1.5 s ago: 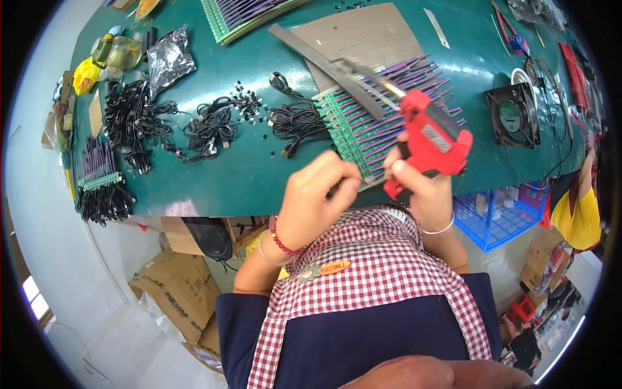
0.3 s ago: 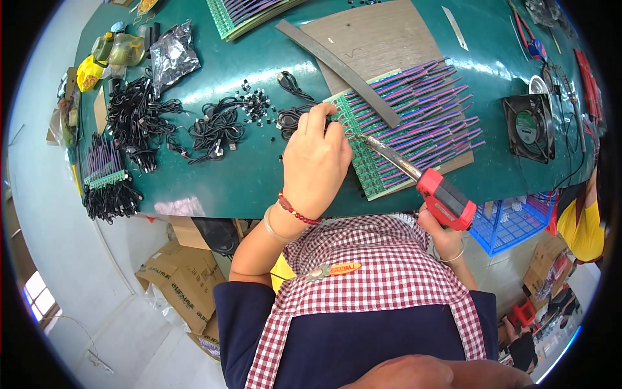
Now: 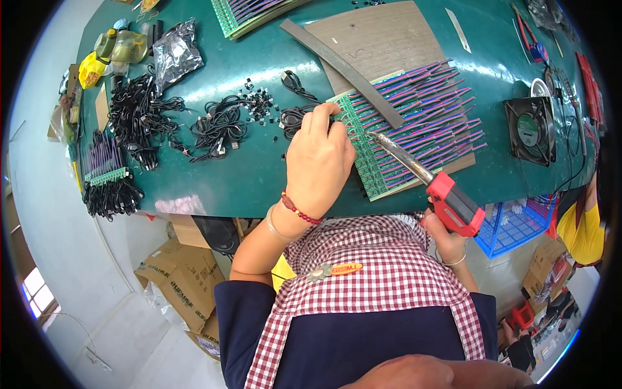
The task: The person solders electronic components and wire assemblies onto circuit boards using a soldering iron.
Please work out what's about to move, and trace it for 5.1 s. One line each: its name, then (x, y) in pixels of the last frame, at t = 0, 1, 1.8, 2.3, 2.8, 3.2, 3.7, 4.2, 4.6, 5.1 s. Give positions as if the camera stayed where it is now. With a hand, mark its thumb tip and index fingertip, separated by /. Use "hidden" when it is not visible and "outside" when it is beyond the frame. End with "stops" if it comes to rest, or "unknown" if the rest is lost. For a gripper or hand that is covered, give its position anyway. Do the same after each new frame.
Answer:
red soldering gun: (447, 197) (455, 193) (467, 188) (459, 194) (438, 198) (434, 203) (447, 200) (465, 190) (472, 184) (434, 166)
coiled black USB cable: hidden hidden hidden hidden hidden hidden hidden (219, 129) (226, 143) (336, 200)
left hand: (340, 139)/(337, 138) (348, 141)/(344, 137) (356, 131)/(354, 134) (350, 141)/(346, 141) (346, 139)/(345, 140) (348, 140)/(346, 139) (349, 139)/(346, 137) (234, 136)/(230, 121) (240, 148)/(234, 141) (354, 188)/(358, 195)
right hand: (425, 219)/(428, 208) (433, 212)/(437, 196) (443, 207)/(446, 188) (439, 213)/(442, 194) (419, 222)/(421, 208) (418, 221)/(419, 210) (424, 219)/(426, 209) (440, 208)/(443, 189) (447, 203)/(449, 182) (388, 200)/(400, 166)

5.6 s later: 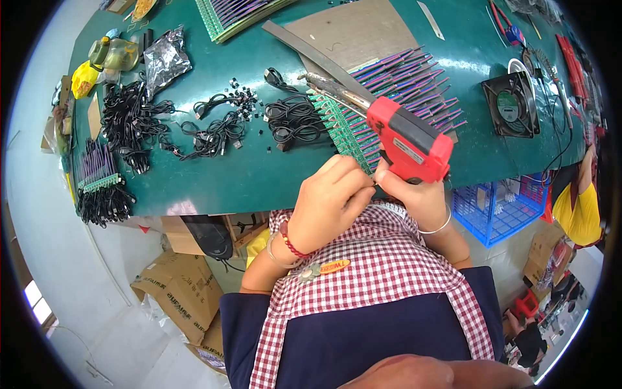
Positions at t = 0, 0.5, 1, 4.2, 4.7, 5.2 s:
red soldering gun: (400, 134) (408, 132) (437, 124) (430, 181) (438, 181) (539, 183)
left hand: (367, 189)/(366, 186) (363, 176)/(358, 175) (335, 156)/(331, 155) unknown
right hand: (379, 177)/(381, 168) (384, 169)/(383, 155) (403, 159)/(410, 134) (415, 206)/(418, 187) (418, 204)/(422, 184) (517, 191)/(519, 169)

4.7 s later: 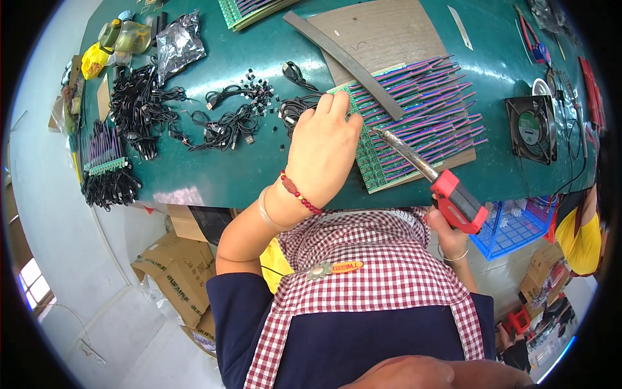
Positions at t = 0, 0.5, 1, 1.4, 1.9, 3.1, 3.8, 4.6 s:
red soldering gun: (451, 194) (549, 211) (570, 175) (541, 206) (442, 198) (435, 205) stops
right hand: (429, 214)/(435, 196) (527, 217)/(532, 194) (558, 173)/(559, 170) (519, 213)/(523, 191) (424, 221)/(426, 202) (418, 224)/(421, 215) (420, 221)/(425, 210) (419, 222)/(424, 207)

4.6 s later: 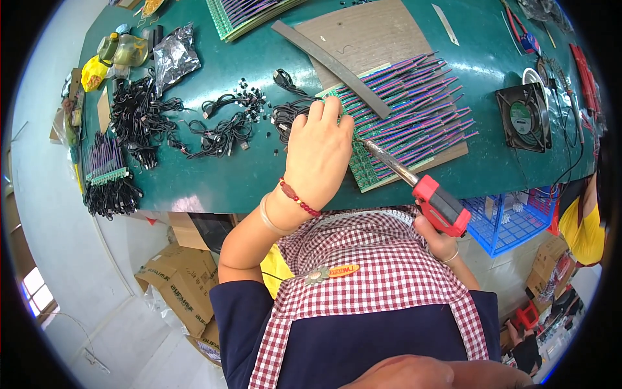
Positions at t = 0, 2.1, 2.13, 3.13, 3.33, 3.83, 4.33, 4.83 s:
red soldering gun: (433, 199) (474, 180) (475, 178) (415, 146) (420, 148) (439, 141) (444, 194) (439, 199)
coiled black USB cable: hidden hidden hidden (343, 189) (352, 205) hidden hidden hidden
left hand: (339, 139)/(341, 130) (257, 139)/(254, 128) (239, 137)/(234, 127) (353, 184)/(355, 177) (366, 194)/(363, 192) (346, 157)/(342, 156) (342, 149)/(335, 151) (341, 149)/(334, 151)
right hand: (415, 221)/(419, 205) (449, 195)/(451, 177) (450, 194)/(451, 176) (379, 187)/(384, 161) (384, 172)/(386, 167) (401, 171)/(407, 158) (427, 215)/(430, 198) (419, 224)/(422, 210)

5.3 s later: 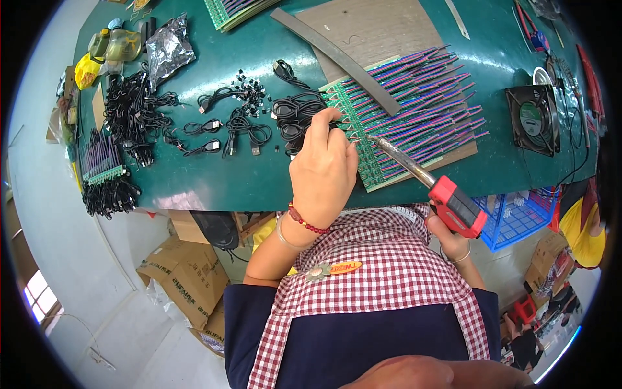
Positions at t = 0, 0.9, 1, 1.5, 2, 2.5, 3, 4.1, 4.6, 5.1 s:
red soldering gun: (450, 200) (446, 206) (445, 206) (466, 198) (436, 185) (440, 191) (446, 204) (447, 208) (452, 202) (474, 191)
left hand: (348, 147)/(340, 144) (348, 149)/(345, 142) (347, 150)/(345, 142) (356, 141)/(355, 137) (348, 141)/(345, 142) (345, 148)/(340, 147) (348, 144)/(345, 146) (353, 145)/(349, 146) (348, 145)/(347, 146) (271, 156)/(270, 147)
right hand: (428, 221)/(431, 209) (424, 225)/(427, 217) (424, 226)/(426, 218) (438, 220)/(443, 203) (421, 210)/(425, 191) (423, 217)/(427, 196) (424, 227)/(426, 214) (425, 227)/(427, 209) (427, 225)/(430, 203) (448, 209)/(451, 188)

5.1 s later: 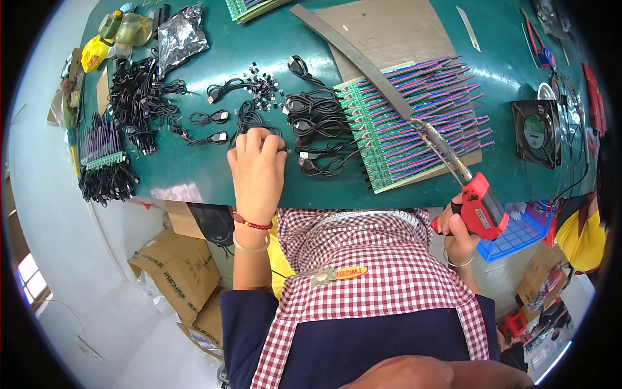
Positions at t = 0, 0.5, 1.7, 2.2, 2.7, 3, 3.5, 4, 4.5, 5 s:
red soldering gun: (478, 199) (484, 199) (447, 169) (452, 154) (474, 150) (453, 161) (443, 162) (482, 162) (436, 173) (475, 162)
coiled black USB cable: (262, 131) (268, 141) (379, 212) (382, 209) (371, 210) (374, 211) (377, 213) (377, 222) (374, 214) hidden
left hand: (279, 152)/(279, 143) (259, 148)/(260, 126) (377, 214)/(379, 184) (372, 208)/(385, 177) (388, 199)/(380, 196) (386, 199)/(379, 199) (386, 206)/(383, 202) (393, 211)/(385, 211) (389, 205)/(382, 202) (363, 171)/(368, 169)
right hand: (452, 216)/(456, 195) (459, 212)/(461, 195) (404, 192)/(413, 170) (409, 193)/(419, 162) (424, 174)/(437, 148) (411, 190)/(413, 176) (407, 196)/(410, 188) (424, 181)/(441, 156) (405, 199)/(408, 184) (439, 186)/(447, 159)

